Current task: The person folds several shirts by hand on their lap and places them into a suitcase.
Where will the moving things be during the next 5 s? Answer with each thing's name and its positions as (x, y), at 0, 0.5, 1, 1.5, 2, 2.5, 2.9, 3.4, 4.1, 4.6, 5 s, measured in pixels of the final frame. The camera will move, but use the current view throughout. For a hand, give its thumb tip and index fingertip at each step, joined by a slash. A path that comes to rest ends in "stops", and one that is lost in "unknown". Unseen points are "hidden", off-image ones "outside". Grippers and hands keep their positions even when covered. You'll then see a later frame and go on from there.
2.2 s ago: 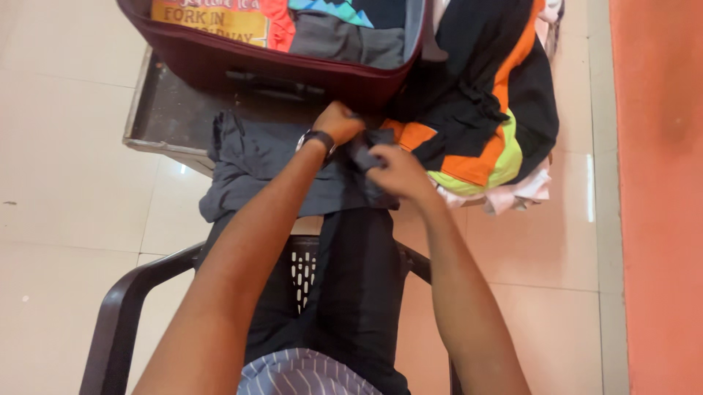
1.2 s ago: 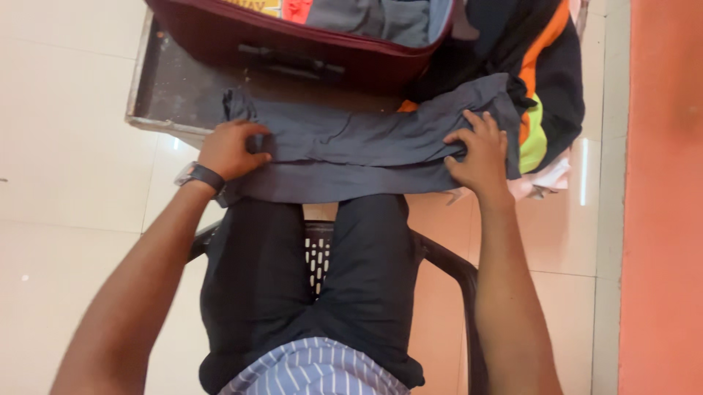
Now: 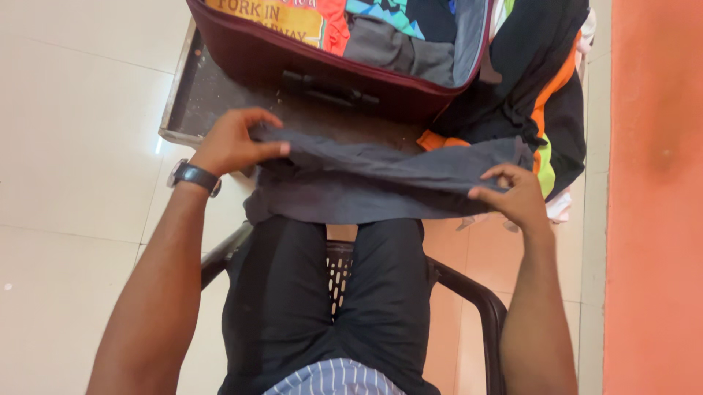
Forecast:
dark gray t-shirt: (384, 179) (386, 120) (380, 127) (369, 166) (380, 160) (378, 180) (379, 177) (378, 184) (374, 190) (366, 189) (307, 171)
left hand: (278, 151)/(270, 134) (259, 6)/(253, 0) (283, 92)/(268, 63) (286, 170)/(290, 153) (295, 155)/(290, 144) (319, 220)/(314, 215) (311, 242)/(314, 210) (317, 171)/(316, 166) (280, 144)/(278, 126) (273, 115)/(265, 120) (104, 48)/(136, 63)
right hand: (473, 194)/(486, 180) (567, 51)/(571, 36) (482, 125)/(489, 117) (442, 184)/(444, 166) (498, 156)/(503, 158) (491, 176)/(481, 188) (383, 208)/(382, 193) (326, 271)/(319, 248) (317, 302)/(304, 290) (320, 288)/(309, 287) (380, 260)/(349, 243)

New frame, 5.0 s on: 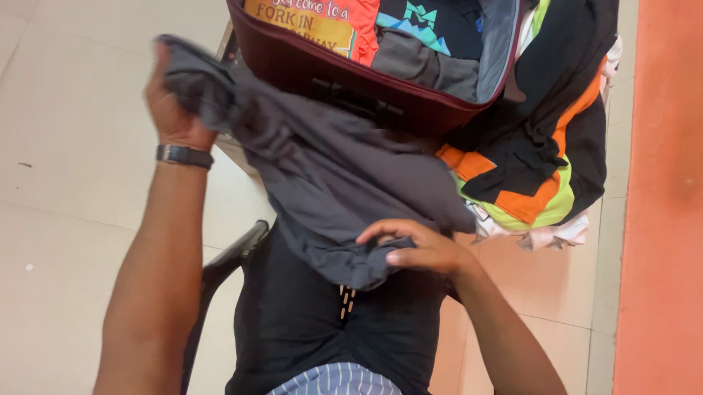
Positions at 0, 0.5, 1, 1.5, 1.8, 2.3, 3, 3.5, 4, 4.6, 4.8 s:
dark gray t-shirt: (330, 170) (356, 127) (374, 180) (368, 83) (366, 83) (378, 125) (363, 147) (363, 123) (377, 113) (367, 143) (367, 141)
left hand: (150, 40)/(177, 56) (90, 32)/(75, 6) (183, 56)/(187, 43) (299, 113)/(276, 103) (313, 150)/(297, 145) (294, 102)/(320, 100) (272, 230)/(271, 199) (293, 124)/(263, 97) (310, 120)/(287, 68) (297, 190)/(297, 182) (300, 142)/(288, 110)
right hand: (394, 263)/(364, 244) (569, 164)/(577, 178) (589, 136)/(575, 139) (447, 158)/(453, 155) (422, 185)/(436, 186) (468, 195)/(459, 165) (451, 264)/(450, 228) (443, 176)/(456, 150) (459, 150)/(487, 116) (434, 218)/(433, 215) (440, 168)/(449, 155)

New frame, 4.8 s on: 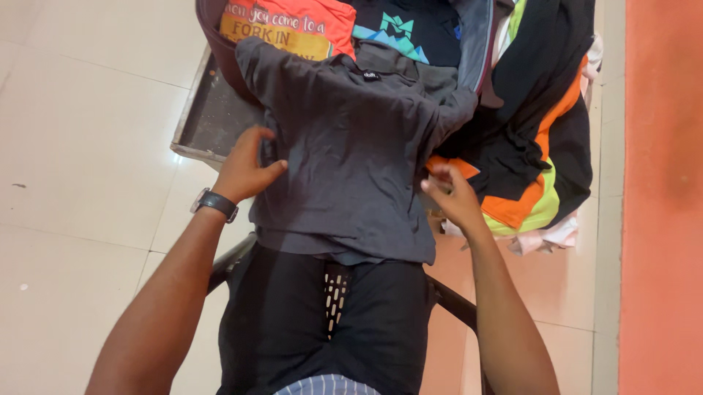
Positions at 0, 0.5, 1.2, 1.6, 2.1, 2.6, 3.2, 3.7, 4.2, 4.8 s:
dark gray t-shirt: (349, 159) (349, 164) (351, 204) (362, 208) (358, 200) (350, 219) (349, 200) (353, 189) (349, 194) (354, 225)
left hand: (282, 163)/(267, 132) (282, 162)/(275, 155) (274, 200)/(262, 193) (309, 203)/(306, 182) (287, 141)/(274, 133) (286, 209)/(277, 182) (271, 145)/(262, 156) (249, 115)/(254, 118) (234, 111)/(254, 115) (303, 229)/(305, 201)
right hand: (425, 184)/(434, 169) (422, 182)/(424, 180) (443, 201)/(441, 194) (418, 203)/(414, 180) (454, 162)/(466, 167) (419, 203)/(431, 176) (458, 171)/(454, 180) (509, 156)/(495, 168) (485, 156)/(473, 164) (413, 214)/(419, 185)

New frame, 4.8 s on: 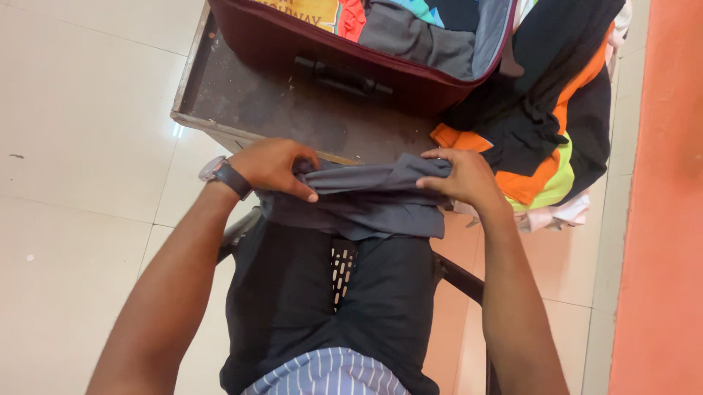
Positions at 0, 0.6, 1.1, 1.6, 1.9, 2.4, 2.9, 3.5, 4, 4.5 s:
dark gray t-shirt: (362, 197) (372, 194) (354, 181) (373, 187) (427, 180) (450, 157) (385, 155) (418, 166) (694, 232) (631, 57)
left hand: (311, 200)/(312, 171) (363, 186)/(363, 145) (348, 156)/(360, 144) (364, 177)/(339, 122) (380, 258)/(403, 237) (386, 223)/(390, 196) (369, 196)/(351, 138) (364, 233)/(386, 226) (355, 228)/(374, 211) (343, 227)/(361, 211)
right hand: (423, 188)/(430, 158) (400, 175)/(403, 151) (373, 206)/(403, 141) (397, 196)/(389, 161) (476, 151)/(454, 130) (519, 130)/(528, 109) (401, 168)/(413, 132) (431, 162)/(438, 134) (517, 185)/(531, 155) (524, 112)/(566, 79)

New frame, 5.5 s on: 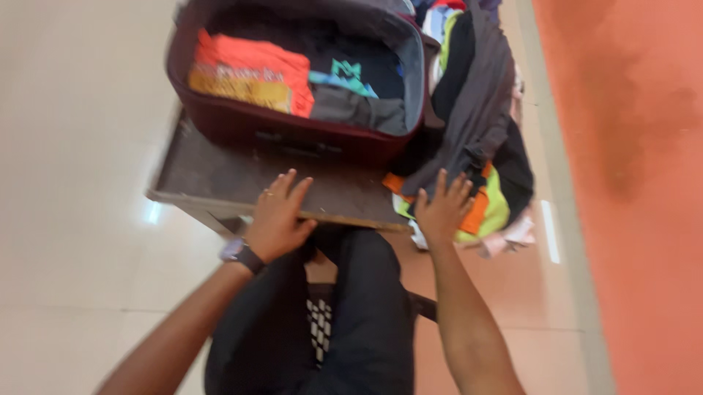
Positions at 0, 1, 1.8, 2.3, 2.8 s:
black t-shirt with teal print: (354, 71) (354, 71) (361, 65) (362, 64) (354, 45)
left hand: (314, 225)/(309, 178) (307, 151)/(296, 147) (300, 137)/(298, 139) stops
right hand: (422, 192)/(446, 171) (422, 195)/(446, 171) (317, 71)/(320, 69) (326, 75)/(332, 60) (361, 51)/(360, 40)

